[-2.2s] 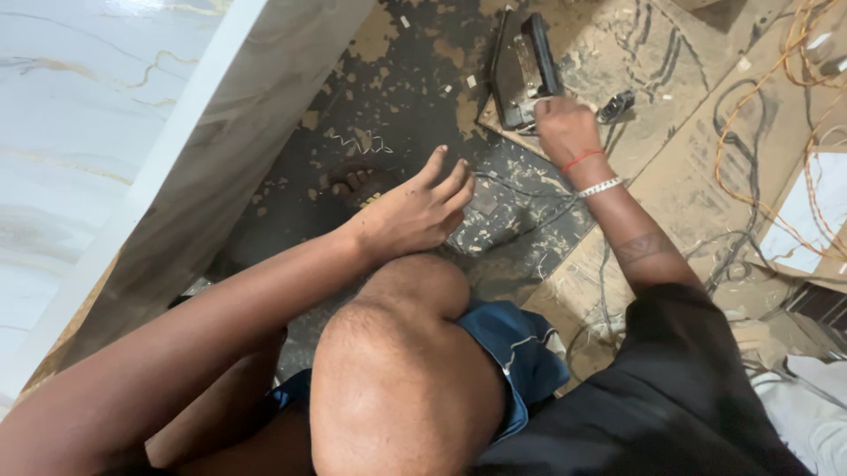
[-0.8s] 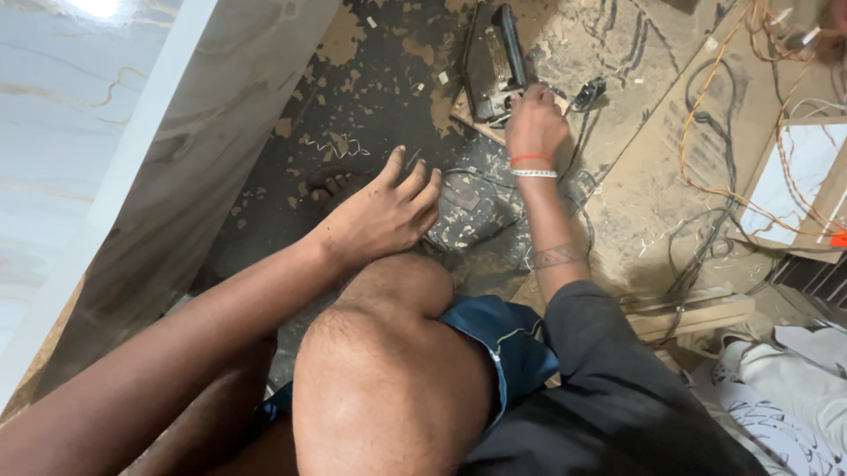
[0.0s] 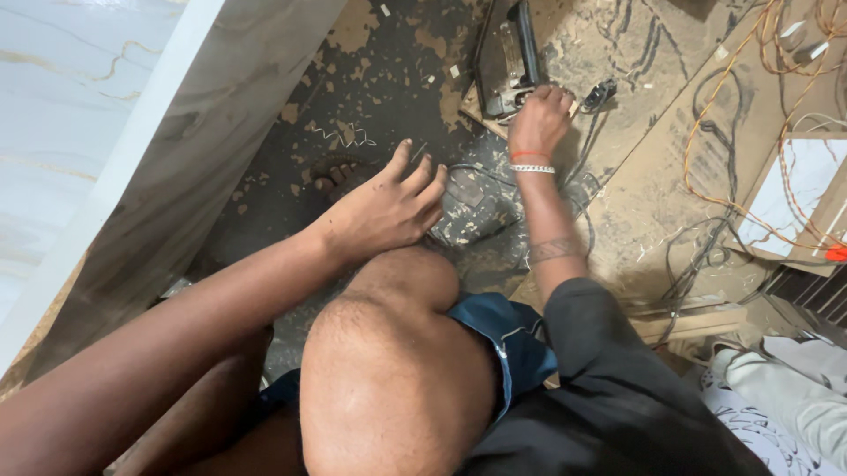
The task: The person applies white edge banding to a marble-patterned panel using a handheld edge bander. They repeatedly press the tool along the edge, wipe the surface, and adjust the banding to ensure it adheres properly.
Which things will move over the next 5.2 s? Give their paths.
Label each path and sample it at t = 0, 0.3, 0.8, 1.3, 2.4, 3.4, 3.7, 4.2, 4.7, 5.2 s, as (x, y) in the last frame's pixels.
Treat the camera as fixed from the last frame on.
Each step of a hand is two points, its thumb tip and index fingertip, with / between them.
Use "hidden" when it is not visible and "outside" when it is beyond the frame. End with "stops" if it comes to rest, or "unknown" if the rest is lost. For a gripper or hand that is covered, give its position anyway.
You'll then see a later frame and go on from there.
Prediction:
black power connector with cord: (598, 95) (598, 95) (598, 95) (603, 85) (568, 99) (539, 95) (520, 92) hidden hidden hidden
white edge banding strip: (130, 152) (130, 152) (130, 152) (130, 152) (130, 152) (130, 152) (130, 152) (87, 107) (52, 172) (38, 204)
left hand: (418, 220)/(433, 196) (418, 219)/(435, 194) (410, 222)/(428, 196) (407, 223)/(424, 193) (421, 205)/(438, 180) (422, 202)/(436, 180) (382, 154)/(392, 115) (147, 152)/(121, 125) (111, 207)/(101, 179) (81, 245)/(54, 222)
right hand: (539, 83)/(545, 69) (528, 75)/(535, 74) (527, 88)/(530, 81) (607, 38)/(630, 36) (539, 69)/(567, 57) (514, 82)/(551, 74) (480, 68)/(551, 33) (197, 88)/(145, 55) (184, 111)/(152, 98) (186, 108)/(157, 92)

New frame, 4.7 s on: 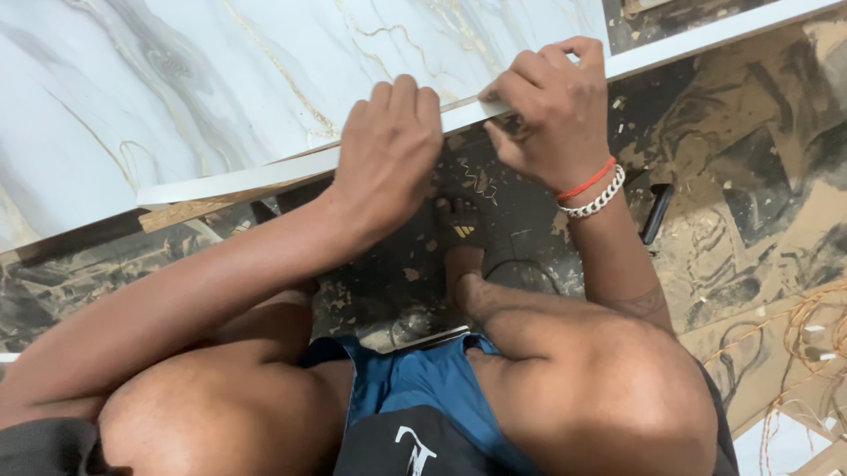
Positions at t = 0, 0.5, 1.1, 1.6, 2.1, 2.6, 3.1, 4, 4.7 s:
white edge banding strip: (461, 115) (433, 123) (383, 132) (365, 133) (388, 114) (414, 119) (442, 111) (445, 128) (421, 131)
left hand: (396, 143)/(414, 124) (357, 151)/(361, 127) (199, 210)/(181, 182) (251, 197)/(240, 168) (357, 139)/(356, 138) (366, 144)/(375, 133) (359, 132)/(367, 133) (368, 150)/(364, 132) (390, 146)/(364, 124)
right hand: (492, 122)/(498, 106) (491, 121)/(498, 104) (497, 117)/(500, 101) (464, 121)/(474, 94) (438, 119)/(445, 99) (465, 126)/(488, 91) outside/(623, 14) (354, 175)/(307, 48) unknown

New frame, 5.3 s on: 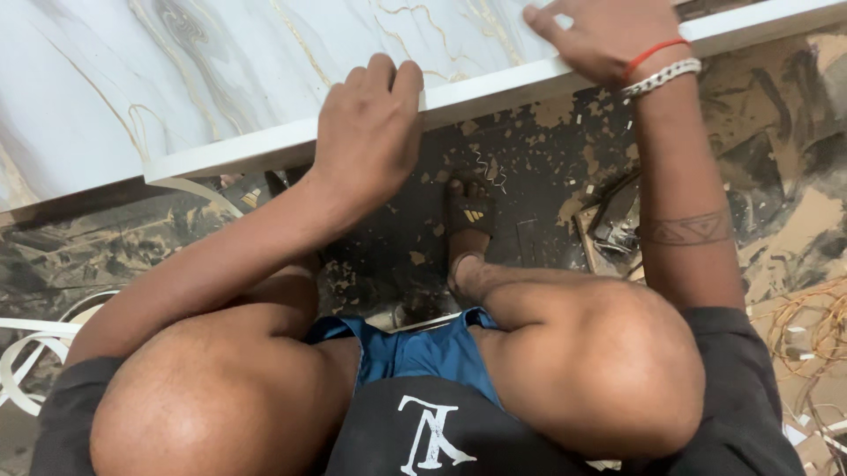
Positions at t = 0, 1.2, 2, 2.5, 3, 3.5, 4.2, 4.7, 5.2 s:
metal clothes iron with black handle: (619, 216) (619, 216) (619, 216) (619, 216) (619, 216) (629, 201) (666, 118) (368, 70) (325, 99)
black power connector with cord: (642, 243) (642, 243) (642, 243) (642, 243) (642, 243) (643, 238) (761, 231) (531, 137) (430, 163)
white edge banding strip: (476, 87) (496, 85) (496, 86) (489, 88) (486, 94) (471, 97) (423, 92) (414, 97) (368, 106)
left hand: (396, 113)/(400, 97) (393, 120)/(396, 112) (410, 122)/(410, 100) (388, 119)/(390, 110) (403, 114)/(427, 96) (397, 122)/(410, 109) (360, 118)/(366, 108) (359, 129)/(357, 130) (335, 142)/(336, 123)

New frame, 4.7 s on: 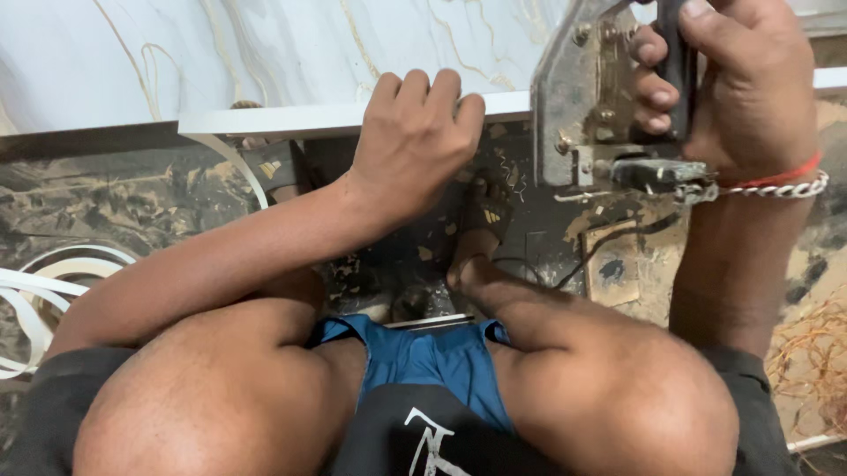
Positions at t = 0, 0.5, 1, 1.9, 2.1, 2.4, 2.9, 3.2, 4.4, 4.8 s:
metal clothes iron with black handle: (602, 93) (499, 112) (587, 112) (513, 112) (561, 109) (645, 112) (493, 124) (489, 123) stops
black power connector with cord: (658, 175) (555, 195) (642, 182) (572, 199) (617, 188) (687, 179) (555, 220) (555, 217) stops
white edge banding strip: (503, 103) (454, 104) (488, 102) (439, 104) (466, 107) (492, 105) (426, 106) (423, 106) (415, 109) (414, 109)
left hand: (433, 125)/(436, 127) (407, 135)/(418, 116) (396, 133)/(407, 123) (383, 143)/(394, 122) (379, 136)/(391, 124) (387, 125)/(402, 115) (396, 126)/(403, 114) (382, 128)/(393, 113) (378, 113)/(380, 114) (388, 116)/(379, 115)
right hand: (697, 9)/(675, 10) (567, 13)/(555, 14) (663, 10)/(645, 38) (550, 18)/outside (617, 11)/outside (712, 15)/(692, 11) (512, 40)/outside (508, 36)/(495, 13) (495, 42)/outside (493, 42)/outside

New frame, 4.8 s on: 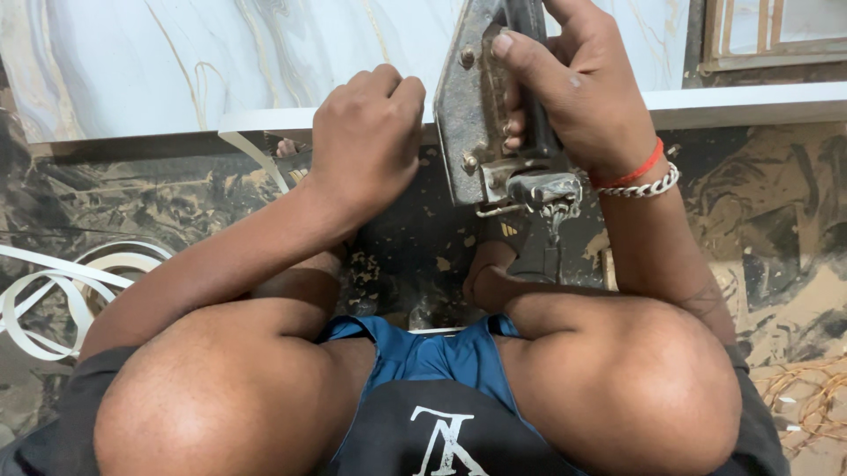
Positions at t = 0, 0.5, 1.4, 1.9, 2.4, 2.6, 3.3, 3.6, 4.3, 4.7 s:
metal clothes iron with black handle: (490, 108) (494, 107) (496, 108) (496, 107) (520, 111) (553, 110) (680, 110) (631, 101) (493, 102) (502, 98)
black power connector with cord: (543, 189) (544, 190) (546, 189) (548, 191) (571, 188) (607, 187) (737, 175) (681, 175) (547, 180) (550, 180)
white edge banding strip: (430, 112) (430, 113) (430, 113) (434, 110) (448, 113) (471, 115) (537, 105) (521, 105) (430, 113) (434, 114)
left hand: (406, 119)/(397, 118) (394, 117)/(398, 121) (399, 114)/(406, 106) (404, 116)/(419, 87) (418, 118)/(416, 101) (429, 125)/(426, 107) (442, 110)/(444, 96) (420, 117)/(421, 107) (389, 124)/(394, 106) (396, 122)/(399, 108)
right hand: (502, 46)/outside (502, 44)/outside (508, 41)/outside (511, 42)/outside (537, 35)/(533, 35) (586, 35)/(583, 59) (763, 51)/(744, 96) (704, 27)/(687, 65) (519, 23)/(508, 24) (521, 23)/outside

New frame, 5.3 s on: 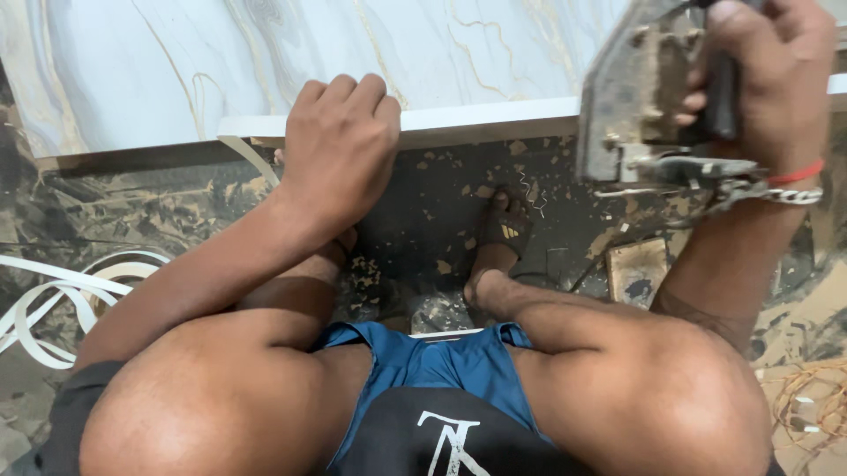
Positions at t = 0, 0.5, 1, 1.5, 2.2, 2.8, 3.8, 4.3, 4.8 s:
metal clothes iron with black handle: (654, 90) (575, 97) (385, 109) (457, 91) (626, 67) (312, 109) (282, 122) (269, 116) (275, 116)
black power connector with cord: (701, 171) (619, 174) (447, 181) (526, 165) (690, 147) (381, 180) (360, 188) (351, 186) (357, 182)
white edge banding strip: (510, 111) (465, 116) (337, 123) (365, 115) (437, 107) (279, 125) (282, 128) (258, 129) (164, 182)
left hand: (372, 132)/(369, 133) (369, 130)/(365, 126) (283, 133)/(283, 132) (258, 143)/(261, 141) (266, 126)/(264, 130) (270, 130)/(254, 136) (268, 128)/(276, 124) (243, 121)/(243, 106) (125, 188)/(126, 167)
right hand: (728, 17)/(713, 34) (631, 18)/(620, 24) (381, 24)/outside (478, 6)/(478, 5) (687, 15)/(674, 38) (292, 25)/(299, 22) (250, 47)/(249, 30) (234, 42)/(234, 13) (241, 42)/(237, 10)

